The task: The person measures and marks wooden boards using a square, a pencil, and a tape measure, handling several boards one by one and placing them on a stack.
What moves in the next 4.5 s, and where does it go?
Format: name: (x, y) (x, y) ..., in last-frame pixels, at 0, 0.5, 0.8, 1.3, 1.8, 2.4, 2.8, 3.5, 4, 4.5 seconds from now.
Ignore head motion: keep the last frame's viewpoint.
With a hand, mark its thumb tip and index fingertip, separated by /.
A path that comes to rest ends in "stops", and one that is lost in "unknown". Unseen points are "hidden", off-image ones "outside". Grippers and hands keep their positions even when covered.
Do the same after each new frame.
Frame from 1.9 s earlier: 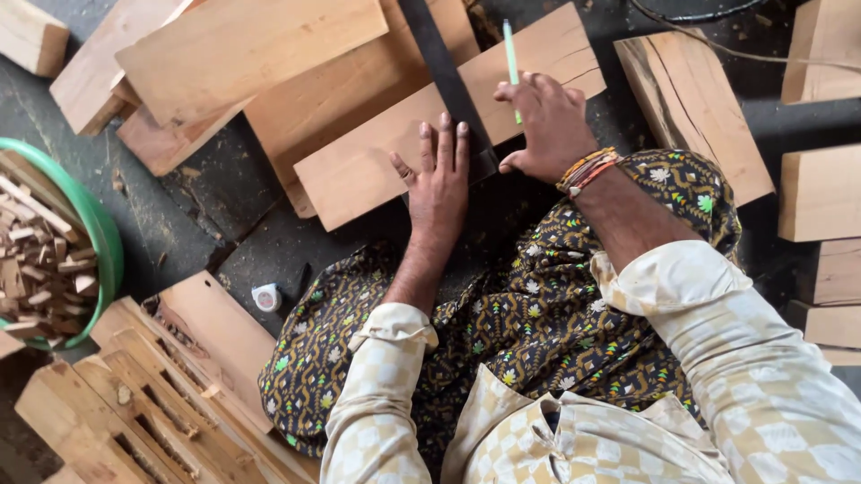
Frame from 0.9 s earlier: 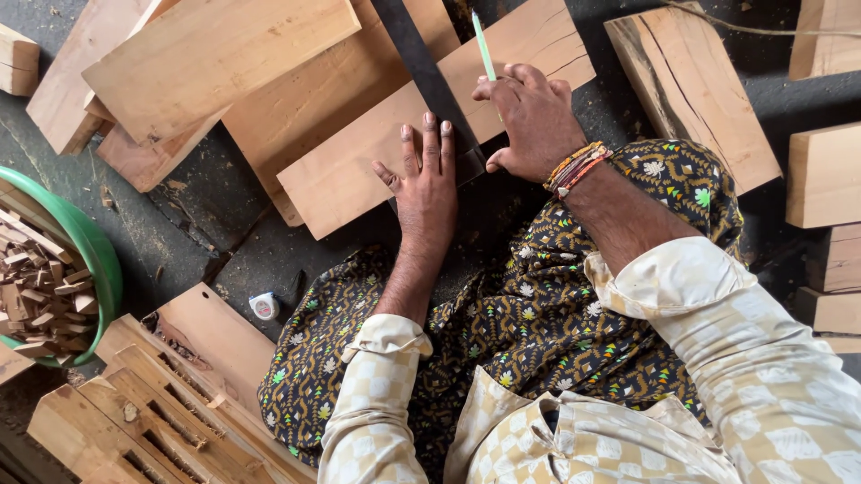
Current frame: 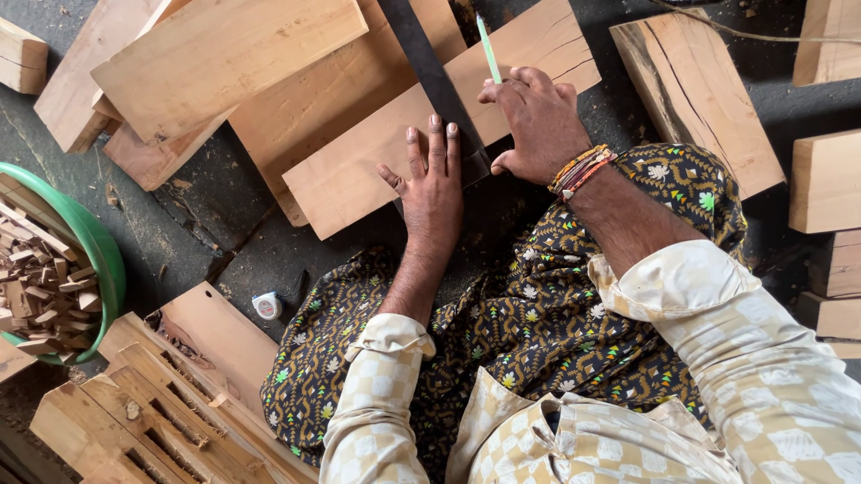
long wooden board with cracked end: (441, 117) (437, 115) (441, 114) (443, 111) (443, 130) (465, 103) (450, 98) (484, 123) (485, 134) (487, 148)
black metal try square: (441, 91) (438, 89) (438, 86) (441, 84) (431, 134) (285, 240) (283, 249) (270, 257) stops
light green pencil: (491, 60) (499, 65) (470, 70) (482, 88) (578, 71) outside outside outside (684, 2) hidden
left hand: (448, 172)/(450, 128) (446, 172)/(449, 125) (448, 169)/(453, 121) (452, 169)/(456, 121) (426, 206)/(429, 169) (269, 270)/(265, 273) (263, 263)/(245, 251) (314, 218)/(340, 224) (330, 215)/(347, 226) (342, 232)/(353, 225)
right hand: (491, 172)/(486, 96) (482, 126)/(485, 89) (465, 76)/(463, 59) (476, 93)/(478, 94) (569, 72)/(565, 54) (612, 50)/(640, 1) (570, 40)/outside outside (633, 0)/outside (641, 26)/outside

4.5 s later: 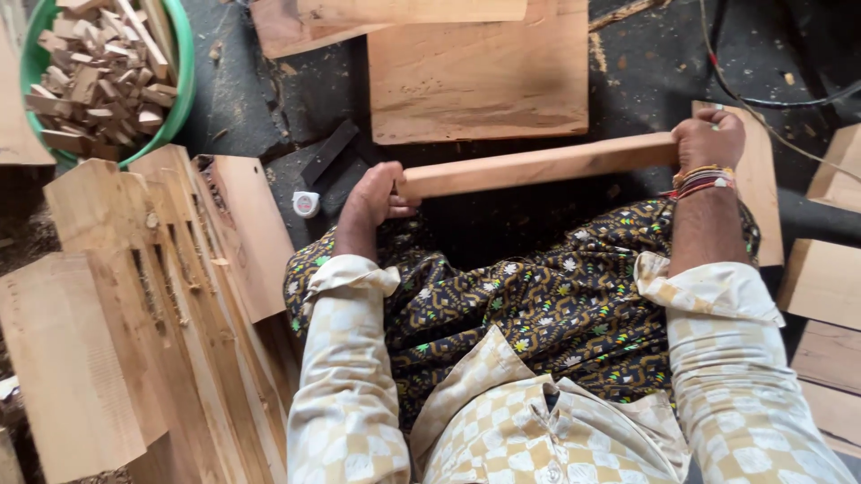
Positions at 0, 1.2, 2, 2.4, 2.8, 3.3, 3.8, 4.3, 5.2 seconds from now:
long wooden board with cracked end: (538, 167) (535, 156) (525, 154) (526, 159) (538, 165) (541, 160) (536, 155) (527, 151) (518, 149)
light green pencil: hidden (700, 120) hidden hidden hidden hidden (705, 116) (692, 115) (685, 104)
left hand: (401, 170)/(407, 175) (394, 153)/(403, 168) (381, 159)/(393, 170) (384, 171)/(390, 188) (396, 174)/(400, 190) (397, 175)/(405, 192) (398, 173)/(406, 200) (395, 178)/(410, 205) (352, 154)/(385, 148)
right hand: (678, 125)/(697, 114) (676, 108)/(692, 115) (669, 109)/(664, 105) (674, 120)/(667, 108) (690, 122)/(681, 125) (693, 104)/(683, 120) (684, 95)/(689, 113) (665, 94)/(678, 109) (653, 99)/(671, 99)

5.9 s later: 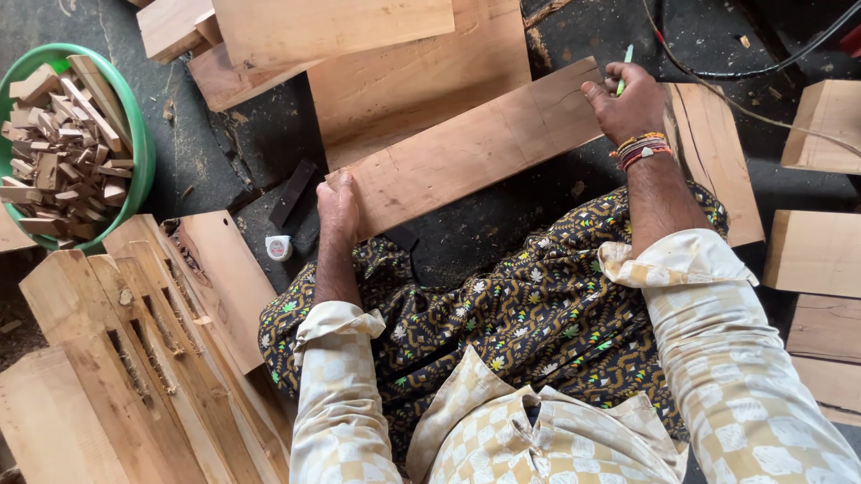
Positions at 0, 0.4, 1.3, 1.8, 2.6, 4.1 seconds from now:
long wooden board with cracked end: (471, 149) (473, 147) (476, 145) (477, 142) (474, 147) (517, 162)
light green pencil: (624, 73) (625, 72) (634, 65) (635, 64) (640, 85) (639, 98)
left hand: (347, 173)/(339, 179) (349, 173)/(339, 181) (351, 172)/(341, 183) (350, 175)/(347, 189) (345, 172)/(336, 180) (397, 212)/(378, 173)
right hand: (586, 87)/(609, 68) (587, 89)/(609, 70) (596, 82)/(618, 63) (596, 80)/(620, 61) (619, 80)/(629, 68) (626, 87)/(628, 90)

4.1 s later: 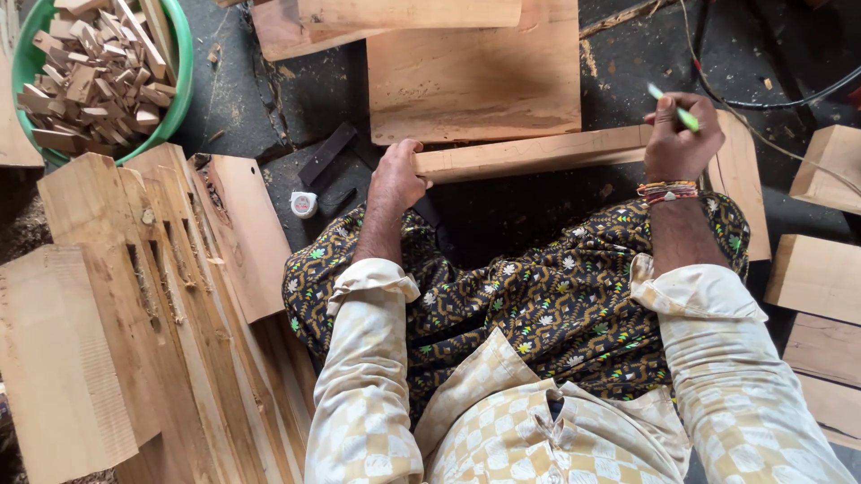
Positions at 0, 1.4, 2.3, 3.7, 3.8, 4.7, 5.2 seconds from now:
long wooden board with cracked end: (554, 153) (528, 151) (528, 151) (550, 150) (550, 149) (513, 151) (516, 151)
light green pencil: (675, 109) (648, 102) (589, 163) (718, 113) (720, 112) (736, 125) (745, 140)
small white tape measure: (304, 203) hidden (572, 182) (694, 130) (696, 130) (709, 131) (717, 130)
left hand: (430, 186)/(418, 146) (327, 201)/(304, 191) (461, 177)/(461, 181) (428, 174)/(405, 143) (430, 182)/(412, 148) (395, 157)/(401, 157) (385, 167)/(391, 192)
right hand: (666, 97)/(666, 101) (637, 89)/(637, 81) (561, 197)/(574, 166) (669, 127)/(693, 115) (670, 128)/(695, 117) (690, 125)/(716, 119) (715, 123)/(738, 121)

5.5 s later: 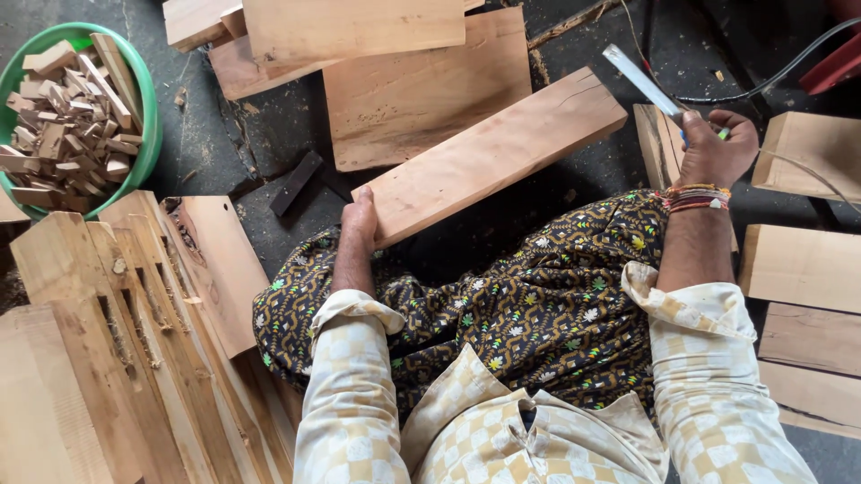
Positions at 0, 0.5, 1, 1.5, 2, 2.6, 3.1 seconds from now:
long wooden board with cracked end: (491, 156) (496, 158) (489, 162) (487, 147) (473, 127) (478, 149) (478, 149)
black metal try square: (305, 179) (305, 179) (305, 179) (285, 137) (312, 137) (303, 130) (268, 106)
light green pencil: (720, 134) (710, 129) (563, 118) (469, 141) (455, 126) (599, 96) (597, 97)
small white tape measure: (690, 129) (693, 138) (696, 148) stops
left hand: (366, 187)/(369, 206) (378, 188)/(365, 204) (304, 201)/(280, 188) (315, 203)/(293, 178) (303, 193)/(299, 186) (292, 196)/(274, 179) (208, 187)/(176, 180)
right hand: (689, 115)/(712, 112) (673, 145)/(693, 129) (542, 191)/(544, 128) (491, 199)/(455, 140) (465, 196)/(441, 117) (573, 99)/(605, 83) (570, 89)/(594, 89)

